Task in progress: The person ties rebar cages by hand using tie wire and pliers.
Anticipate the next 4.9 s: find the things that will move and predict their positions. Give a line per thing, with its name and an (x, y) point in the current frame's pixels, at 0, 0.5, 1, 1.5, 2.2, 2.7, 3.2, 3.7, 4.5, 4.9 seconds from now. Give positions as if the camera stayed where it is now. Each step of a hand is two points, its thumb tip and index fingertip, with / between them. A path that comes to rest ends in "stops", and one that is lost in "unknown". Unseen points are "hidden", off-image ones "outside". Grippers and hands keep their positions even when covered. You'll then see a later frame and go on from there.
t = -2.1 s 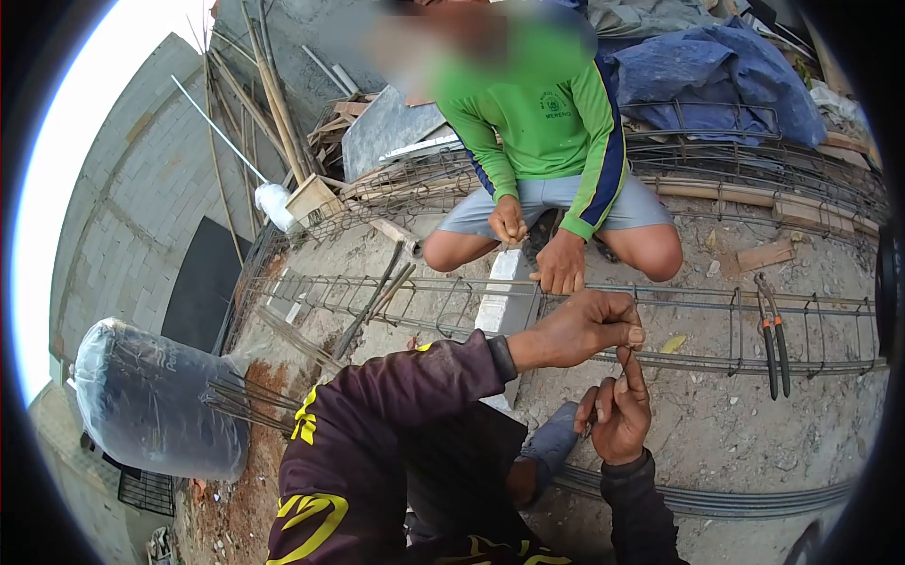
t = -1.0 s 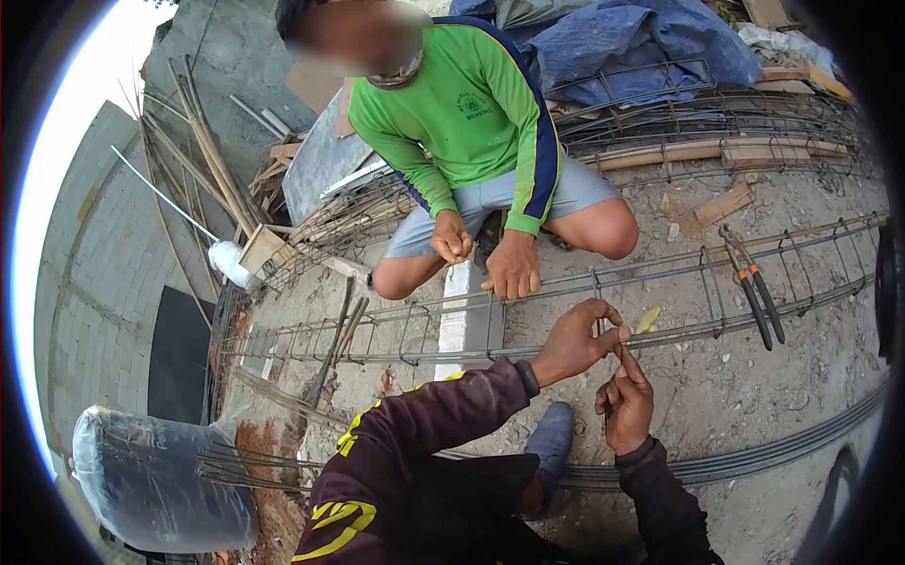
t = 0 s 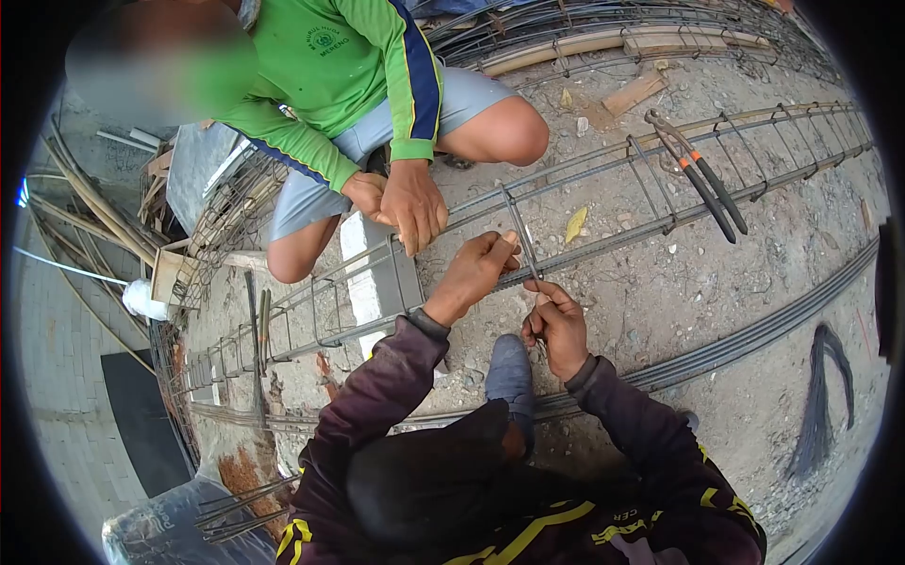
piece of thin tie wire: (539, 305) (530, 290) (537, 280) (540, 278) (544, 278) (534, 270) (534, 255) (535, 253) (554, 268) (565, 274)
left hand: (515, 237)/(513, 253) (522, 268)/(523, 264) (535, 268)/(517, 266) (543, 265)/(525, 263) (539, 266)/(526, 264) (529, 282)/(520, 261) (537, 272)/(524, 267) stops
right hand: (539, 296)/(525, 283) (536, 289)/(521, 286) (532, 287)/(516, 282) (529, 289)/(514, 286) (544, 298)/(535, 291) (543, 284)/(550, 282) (548, 244)/(542, 242) (550, 242)/(546, 237) (581, 283)/(581, 258) (593, 298)/(595, 291)

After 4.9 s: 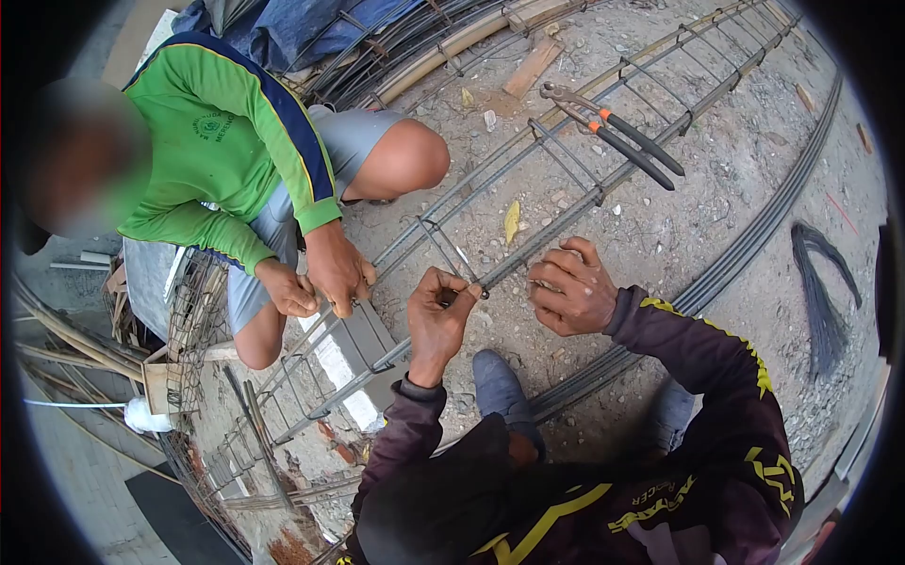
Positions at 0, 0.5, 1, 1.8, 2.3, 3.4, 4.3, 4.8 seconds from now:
pliers with orange and black handles: (609, 127) (609, 127) (609, 127) (609, 127) (609, 127) (604, 106) (508, 253) (501, 252)
piece of thin tie wire: (503, 287) (493, 287) (479, 290) (465, 299) (454, 275) (499, 264) (480, 282) (473, 277)
left hand: (476, 287)/(462, 292) (475, 289)/(462, 293) (474, 291)/(465, 291) (465, 306)/(457, 296) (465, 303)/(429, 263) (454, 265)/(465, 297) stops
right hand: (540, 299)/(538, 293) (512, 298)/(495, 277) (521, 312)/(493, 290) (472, 302)/(471, 298) (466, 260)/(463, 254) (633, 141)/(620, 114) (584, 216)/(464, 231) (578, 210)/(455, 232)

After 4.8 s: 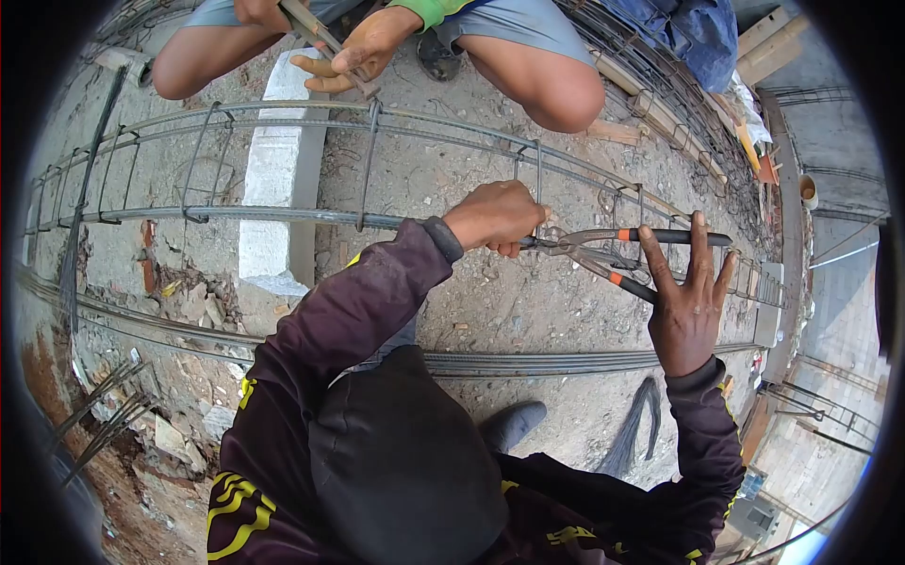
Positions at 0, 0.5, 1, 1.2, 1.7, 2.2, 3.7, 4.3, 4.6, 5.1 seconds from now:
pliers with orange and black handles: (619, 257) (611, 255) (605, 199) (600, 187) (595, 185) (594, 186) (591, 322) (575, 310) (586, 312) (582, 317)
piece of thin tie wire: (550, 237) (543, 241) (545, 236) (547, 232) (547, 233) (544, 234) (545, 243) (537, 250) stops
left hand: (545, 212)/(517, 241) (545, 212)/(519, 241) (540, 221)/(519, 238) (539, 217)/(527, 224) (532, 221)/(523, 234) (543, 225)/(519, 252) (586, 318)/(623, 290) (599, 346)/(637, 323) (592, 346)/(589, 331) (595, 355)/(636, 330)
right hand: (688, 292)/(645, 230) (679, 278)/(647, 224) (647, 177)/(633, 156) (641, 160)/(624, 141) (636, 155)/(617, 136) (631, 159)/(616, 138) (625, 359)/(594, 373) (585, 399)/(590, 385) (608, 360)/(627, 347) (603, 394)/(609, 396)

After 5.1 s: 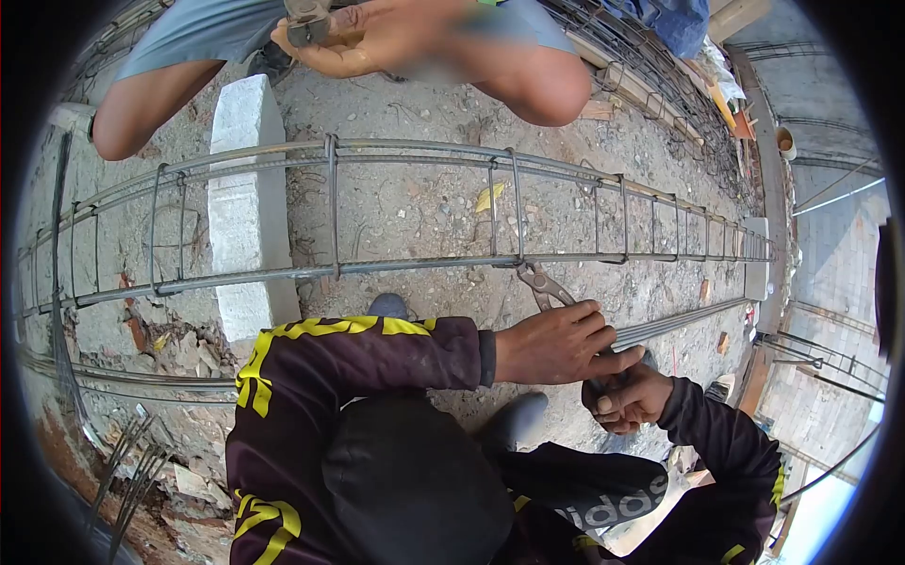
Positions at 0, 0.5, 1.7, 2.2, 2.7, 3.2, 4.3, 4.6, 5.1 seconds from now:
pliers with orange and black handles: (574, 333) (583, 315) (578, 325) (585, 317) (620, 339) (603, 351) (575, 370) (617, 339) (670, 242)
piece of thin tie wire: (523, 267) (523, 264) (527, 269) (528, 269) hidden hidden (622, 371) (692, 264) (674, 315)
left hand: (590, 367)/(629, 340) (608, 334)/(607, 321) (600, 349)/(630, 329) (619, 333)/(660, 311) (614, 340)/(676, 285) (583, 370)/(628, 322) (652, 376)/(662, 360) (682, 314)/(655, 299) (664, 349)/(638, 338)
right hand: (601, 409)/(606, 408) (627, 365)/(641, 351) (584, 393)/(608, 398) (634, 373)/(647, 359) (642, 357)/(658, 345) (614, 390)/(596, 394) (597, 395)/(568, 378) (622, 377)/(607, 341) (664, 274)/(683, 249)

